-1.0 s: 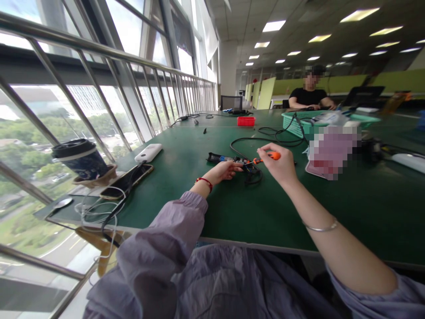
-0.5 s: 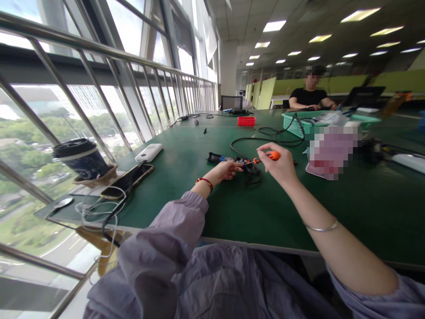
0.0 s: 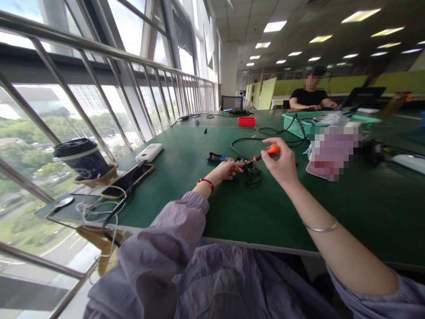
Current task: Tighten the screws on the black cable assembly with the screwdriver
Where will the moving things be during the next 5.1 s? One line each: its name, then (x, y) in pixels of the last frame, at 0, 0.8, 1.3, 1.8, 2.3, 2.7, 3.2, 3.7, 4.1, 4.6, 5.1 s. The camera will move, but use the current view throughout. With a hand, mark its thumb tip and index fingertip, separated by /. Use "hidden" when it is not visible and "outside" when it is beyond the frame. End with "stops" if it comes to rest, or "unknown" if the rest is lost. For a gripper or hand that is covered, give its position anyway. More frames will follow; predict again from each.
orange-handled screwdriver: (263, 155) (263, 157) (261, 153) (263, 160) (264, 159) (263, 159) (261, 154) (260, 160) (256, 162) (248, 168) (251, 168)
black cable assembly: (232, 162) (233, 162) (233, 162) (233, 162) (233, 163) (232, 163) (232, 163) (233, 162) (229, 163) (209, 160) (169, 154)
left hand: (240, 165)/(245, 165) (241, 165)/(245, 166) (239, 167)/(245, 164) (237, 170)/(244, 164) (238, 169)/(245, 164) (237, 168)/(244, 165) (240, 167)/(245, 167) (231, 162)/(236, 160) (231, 168)/(227, 160) (213, 161)/(206, 163) (173, 157)/(167, 155)
right hand: (261, 152)/(262, 145) (259, 152)/(260, 150) (259, 153)/(263, 143) (260, 151)/(263, 144) (260, 150)/(262, 153) (260, 151)/(261, 152) (259, 153)/(260, 147) (255, 158)/(252, 158) (249, 162)/(249, 164) (241, 172)/(240, 170) (245, 173)/(244, 170)

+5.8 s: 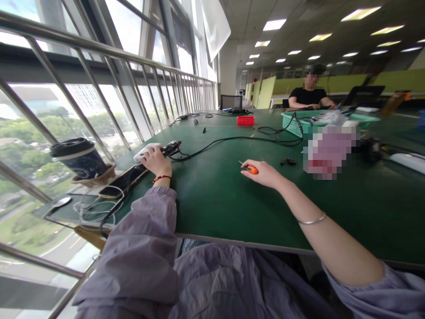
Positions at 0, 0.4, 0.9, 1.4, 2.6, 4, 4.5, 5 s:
orange-handled screwdriver: (249, 167) (263, 156) (262, 158) (261, 159) (256, 159) (262, 154) (264, 158) (266, 156)
black cable assembly: (165, 152) (209, 155) (235, 162) (239, 162) (239, 161) (237, 163) stops
left hand: (162, 156)/(163, 150) (209, 159)/(211, 152) (223, 163)/(222, 151) (186, 159)/(181, 153) (237, 179)/(246, 180) (235, 164)/(236, 162) (267, 188)/(271, 188) (248, 163)/(255, 164)
right hand: (242, 173)/(242, 170) (255, 160)/(256, 154) (254, 162)/(256, 157) (255, 165)/(254, 158) (248, 168)/(251, 160) (256, 163)/(255, 154) (256, 160)/(258, 153) (258, 156)/(257, 158)

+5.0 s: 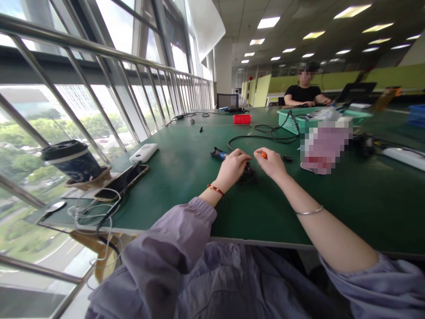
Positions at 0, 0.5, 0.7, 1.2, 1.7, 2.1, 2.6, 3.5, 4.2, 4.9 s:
left hand: (246, 162)/(252, 162) (237, 164)/(242, 163) (237, 163)/(242, 163) (240, 167)/(243, 165) (229, 164)/(228, 147) (232, 166)/(226, 156) stops
right hand: (255, 154)/(254, 156) (254, 150)/(252, 159) (254, 150)/(252, 157) (257, 148)/(254, 154) (265, 148)/(266, 156) (261, 149)/(263, 157) (262, 148)/(262, 156) (259, 145)/(260, 154) (257, 151)/(259, 141) (253, 151)/(254, 153)

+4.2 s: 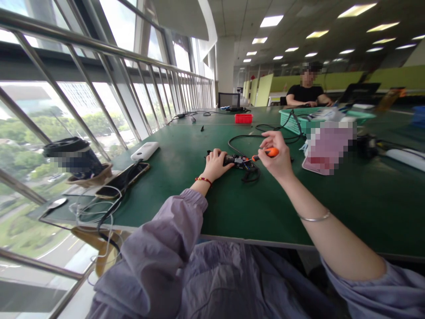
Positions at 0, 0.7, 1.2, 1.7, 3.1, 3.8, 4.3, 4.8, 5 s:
right hand: (258, 150)/(261, 140) (255, 149)/(256, 152) (255, 149)/(257, 151) (256, 148)/(258, 150) (254, 150)/(259, 140) (255, 148)/(257, 148) (256, 148)/(258, 146) (257, 148)/(259, 143) (257, 149)/(262, 136)

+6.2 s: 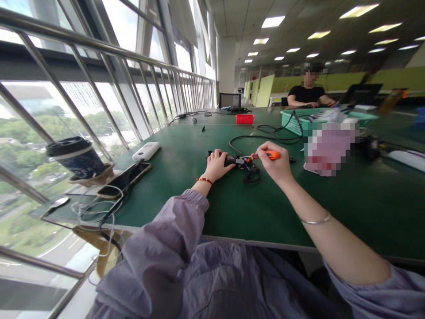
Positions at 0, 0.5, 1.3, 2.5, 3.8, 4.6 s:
orange-handled screwdriver: (262, 155) (262, 157) (260, 158) (260, 155) (260, 154) (255, 160)
black cable assembly: (232, 160) (233, 160) (232, 161) (233, 161) (233, 161) (220, 163)
left hand: (234, 165)/(228, 155) (234, 165)/(228, 155) (234, 165)/(228, 155) (234, 165)/(228, 155) (234, 165)/(228, 155) (224, 166)/(216, 166)
right hand: (258, 151)/(258, 158) (258, 151)/(259, 159) (256, 153)/(257, 159) (254, 152)/(262, 133) (255, 152)/(261, 137) (246, 161)/(243, 162)

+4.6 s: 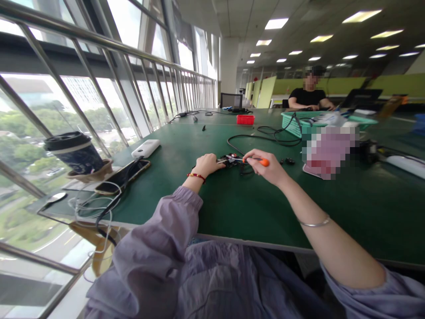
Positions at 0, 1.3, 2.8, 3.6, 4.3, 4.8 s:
orange-handled screwdriver: (256, 160) (241, 168) (255, 159) (259, 160) (254, 164) (253, 164)
black cable assembly: (220, 163) (154, 152) (236, 161) stops
left hand: (224, 166)/(216, 165) (152, 157)/(149, 149) (186, 159)/(180, 159) (239, 178)/(231, 168) (232, 173)/(238, 176) (237, 162)/(242, 162)
right hand: (247, 161)/(244, 162) (236, 174)/(234, 171) (251, 166)/(250, 158) (254, 166)/(253, 159) (249, 168)/(249, 164) (251, 170)/(249, 165)

